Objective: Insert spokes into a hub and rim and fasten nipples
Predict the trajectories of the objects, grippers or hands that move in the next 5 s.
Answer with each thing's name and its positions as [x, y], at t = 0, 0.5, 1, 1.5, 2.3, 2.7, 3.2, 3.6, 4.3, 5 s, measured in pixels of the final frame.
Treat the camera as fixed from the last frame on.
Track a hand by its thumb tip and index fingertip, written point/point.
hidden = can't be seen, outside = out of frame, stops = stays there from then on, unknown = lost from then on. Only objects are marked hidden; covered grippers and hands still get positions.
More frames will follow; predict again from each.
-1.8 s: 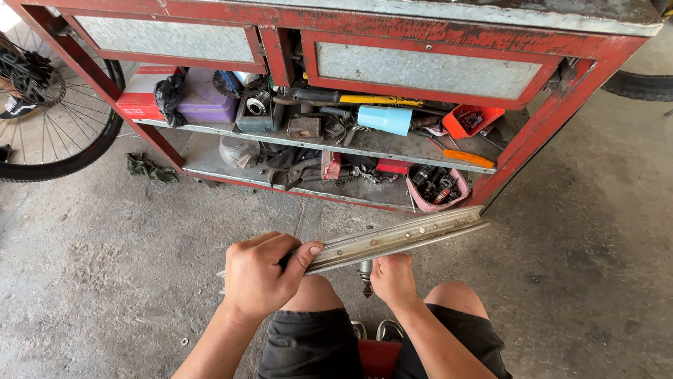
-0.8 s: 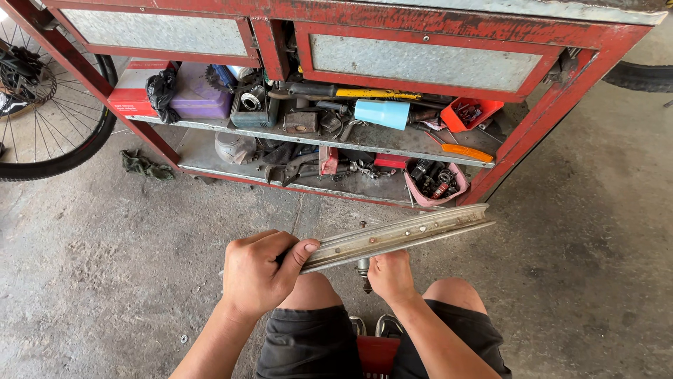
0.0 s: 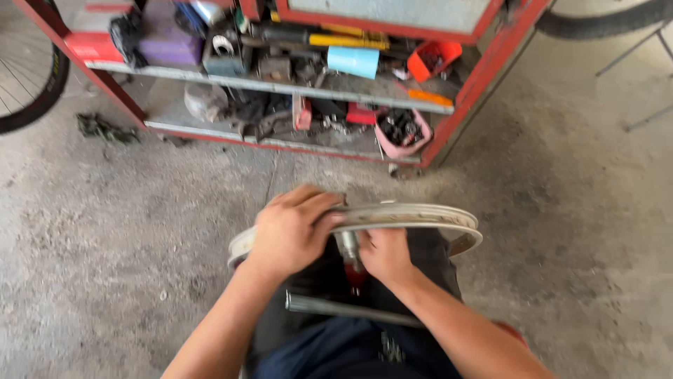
silver bicycle rim: [355, 221] [354, 233] [330, 245] [319, 246] [311, 244] [313, 245] [309, 246] [307, 247] [322, 197] [347, 81]
metal wheel hub with brake arm: [348, 246] [355, 254] hidden hidden hidden hidden hidden hidden [346, 235] [358, 163]
thin steel spoke: hidden hidden [365, 219] [360, 223] [350, 230] [369, 218] [350, 224] [349, 223] [385, 145] [387, 89]
small silver spoke nipple: hidden hidden hidden hidden [335, 238] [353, 221] [353, 213] [350, 212] [400, 119] [427, 2]
left hand: [342, 217]/[337, 207] [360, 229]/[359, 227] [349, 234]/[354, 238] [348, 238]/[352, 237] [354, 235]/[354, 235] [355, 233]/[353, 232] [354, 235]/[351, 233] [353, 235]/[350, 234] [378, 173]/[373, 171] [353, 198]/[356, 142]
right hand: [361, 222]/[355, 220] [362, 286]/[365, 290] [395, 350]/[390, 347] [405, 321]/[396, 317] [348, 231]/[329, 231] [347, 227]/[351, 213] [343, 220]/[348, 204] [341, 221]/[349, 206] [412, 195]/[419, 185] [517, 65]/[507, 44]

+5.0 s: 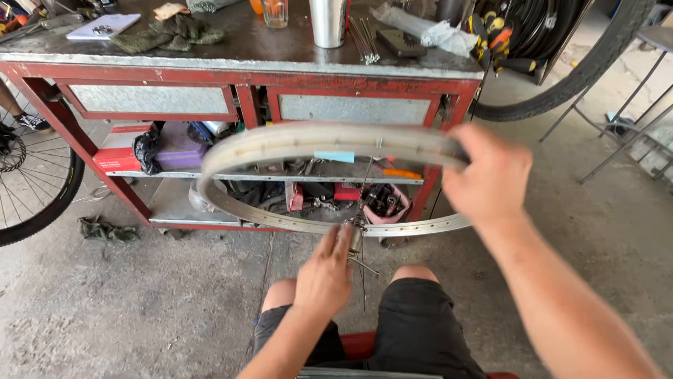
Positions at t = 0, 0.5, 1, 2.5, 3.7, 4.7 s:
silver bicycle rim: [336, 177] [387, 149] [349, 164] [341, 172] [345, 184] [338, 188]
metal wheel hub with brake arm: [352, 238] [375, 254] [345, 242] [333, 229] [344, 234] [350, 233]
thin steel spoke: [367, 179] [383, 128] [344, 138] [333, 139] [340, 132] [343, 132]
small silver spoke nipple: [386, 122] [391, 38] hidden hidden hidden hidden
left hand: [352, 270]/[348, 220] [390, 281]/[372, 225] [359, 249]/[345, 218] [326, 215]/[331, 206] [340, 224]/[346, 210] [351, 230]/[350, 213]
right hand: [455, 155]/[443, 143] [459, 64]/[474, 42] [427, 229]/[411, 257] [401, 250]/[393, 253] [374, 216]/[385, 213] [412, 120]/[442, 91]

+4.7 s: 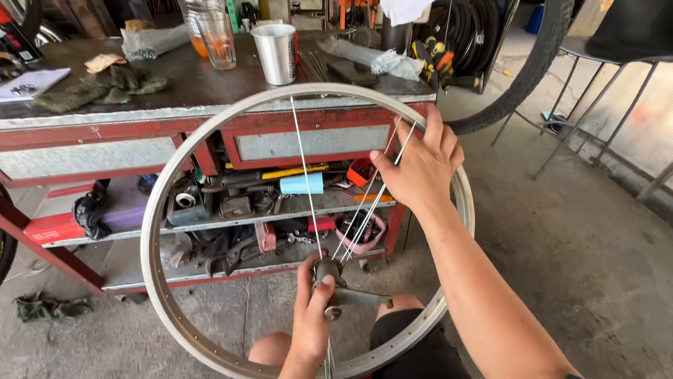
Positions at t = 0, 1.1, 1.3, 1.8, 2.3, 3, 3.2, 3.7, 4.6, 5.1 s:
silver bicycle rim: [308, 234] [331, 228] [339, 231] [348, 237] [323, 241] [328, 233] [312, 232] [314, 232] [313, 224] [326, 223]
metal wheel hub with brake arm: [328, 280] [368, 295] [370, 290] [385, 292] [401, 299] [377, 278] [376, 267] [360, 270] [345, 267] [336, 285]
thin steel spoke: [306, 174] hidden hidden hidden [256, 207] [266, 198] [251, 190] [239, 188] [228, 181] [233, 182]
thin steel spoke: hidden hidden hidden hidden [390, 112] [360, 103] [352, 101] [346, 99] hidden hidden
left hand: [328, 278]/[325, 257] [368, 307]/[346, 258] [374, 302]/[347, 257] [363, 304]/[351, 284] [387, 160]/[362, 61] [390, 120]/[400, 81] [356, 103]/[355, 79] [344, 106]/[347, 78] [349, 96]/[344, 86] [374, 103]/[358, 89]
right hand: [374, 154]/[398, 122] [392, 139]/[379, 117] [405, 137]/[395, 106] [431, 146]/[394, 111] [416, 129]/[386, 127] [381, 246]/[375, 240] [383, 234]/[366, 241] [362, 214]/[343, 253] [354, 220]/[346, 244] [340, 247]/[318, 229]

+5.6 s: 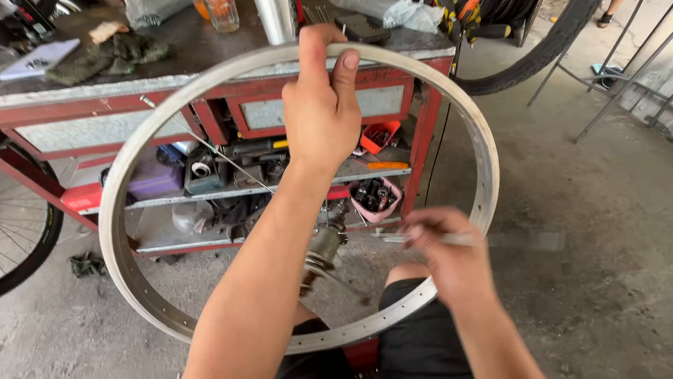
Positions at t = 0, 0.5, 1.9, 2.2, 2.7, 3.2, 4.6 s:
silver bicycle rim: [299, 198] [302, 196] [294, 204] [295, 212] [294, 224] [248, 236] outside
metal wheel hub with brake arm: [322, 251] [351, 265] [331, 287] [338, 301] [339, 323] [323, 284] outside
thin steel spoke: [226, 160] [234, 162] [215, 168] [212, 182] [206, 200] [181, 235] outside
thin steel spoke: hidden hidden [364, 85] [369, 91] [367, 103] hidden outside
thin steel spoke: hidden [446, 191] [413, 196] [415, 203] [423, 216] [396, 184] [90, 250]
thin steel spoke: hidden [463, 203] [423, 206] [425, 212] [431, 228] [426, 195] [263, 231]
small silver spoke nipple: [146, 100] [162, 102] [124, 87] [115, 105] [85, 114] hidden hidden
left hand: [346, 57]/[341, 48] [372, 58]/[368, 46] [399, 79]/[376, 55] [403, 83]/[379, 57] [405, 96]/[379, 64] [321, 60]/[265, 62] outside
right hand: [407, 233]/[408, 218] [501, 151]/[521, 147] [447, 153]/[453, 136] [453, 154]/[459, 132] [460, 167]/[464, 143] [478, 161]/[444, 154] [282, 178]/[286, 159]

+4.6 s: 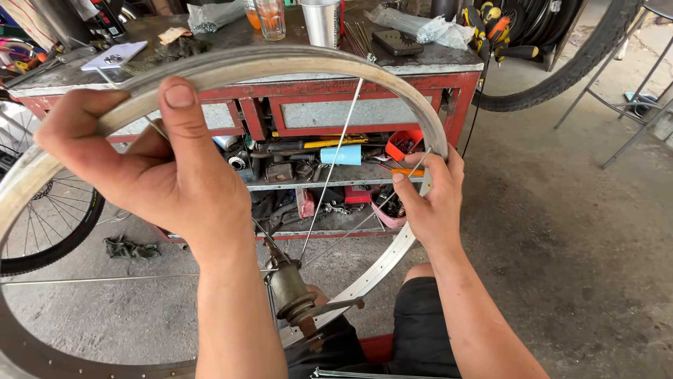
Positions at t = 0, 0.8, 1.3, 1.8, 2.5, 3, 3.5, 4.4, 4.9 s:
silver bicycle rim: [210, 216] [299, 192] [314, 193] [338, 194] [377, 189] [373, 202] [378, 202] [403, 206] [414, 206]
metal wheel hub with brake arm: [289, 290] hidden hidden [401, 278] [379, 273] [394, 276] [401, 277] [430, 279] [438, 283]
thin steel spoke: [105, 278] hidden hidden hidden hidden [309, 204] [315, 201] [347, 205] [355, 206]
thin steel spoke: [163, 132] hidden hidden hidden [364, 214] [384, 218] [392, 219] [426, 122] [432, 123]
thin steel spoke: [332, 168] hidden hidden [506, 206] [471, 194] [500, 206] [508, 213] [538, 221] [548, 226]
thin steel spoke: [368, 216] hidden hidden [498, 262] [478, 260] [462, 267] [467, 270] [470, 271] [477, 274]
small silver spoke nipple: hidden hidden hidden hidden hidden [583, 275] [585, 284] [582, 284] [593, 290]
left hand: [167, 81]/[119, 108] [367, 126]/[340, 78] unknown

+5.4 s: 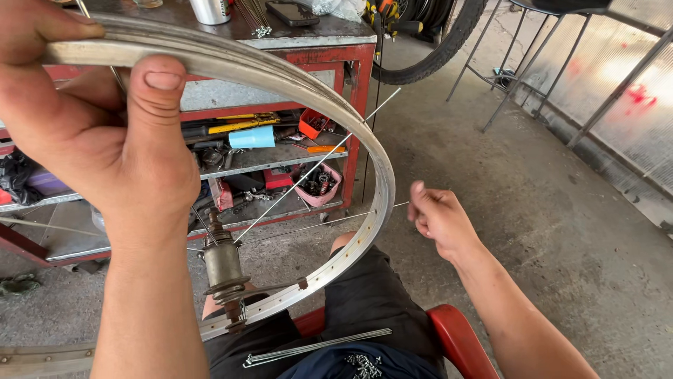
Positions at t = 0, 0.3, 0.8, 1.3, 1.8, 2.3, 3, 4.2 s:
silver bicycle rim: [163, 195] [148, 198] [164, 209] [155, 214] [128, 224] [123, 232] [126, 234] [156, 242]
metal wheel hub with brake arm: [223, 268] [214, 271] [238, 280] [237, 282] [227, 288] [226, 289] [228, 292] [266, 324]
thin steel spoke: [58, 227] [46, 234] [85, 229] [66, 227] [34, 224] [14, 219] [9, 216] [124, 204]
thin steel spoke: [118, 79] [117, 79] [185, 90] [188, 86] [191, 96] [194, 99] hidden [306, 110]
thin steel spoke: [316, 166] [310, 168] [337, 180] [335, 178] [335, 181] [335, 181] [342, 183] [382, 209]
thin steel spoke: [326, 223] [323, 223] [347, 235] [343, 238] [332, 244] [328, 246] [337, 250] [370, 267]
small silver spoke nipple: [410, 202] [402, 201] [430, 216] [431, 220] [422, 228] [417, 229] [425, 239] [446, 265]
small silver spoke nipple: hidden hidden [457, 170] [425, 106] [424, 111] [425, 109] [434, 117] [487, 155]
left hand: [159, 58]/[87, 40] [169, 60]/[86, 39] [240, 74]/[174, 59] [244, 76]/[179, 61] [246, 73]/[185, 61] [252, 77]/[193, 62] [257, 84]/[202, 70] [352, 116]/[318, 89]
right hand: [414, 180]/[420, 221] [426, 261]/[418, 256] [458, 175]/[451, 172] [428, 114]/[419, 97] [424, 110]/[421, 103] [424, 104]/[425, 104] [430, 83]/[440, 131] [356, 36]/[346, 24]

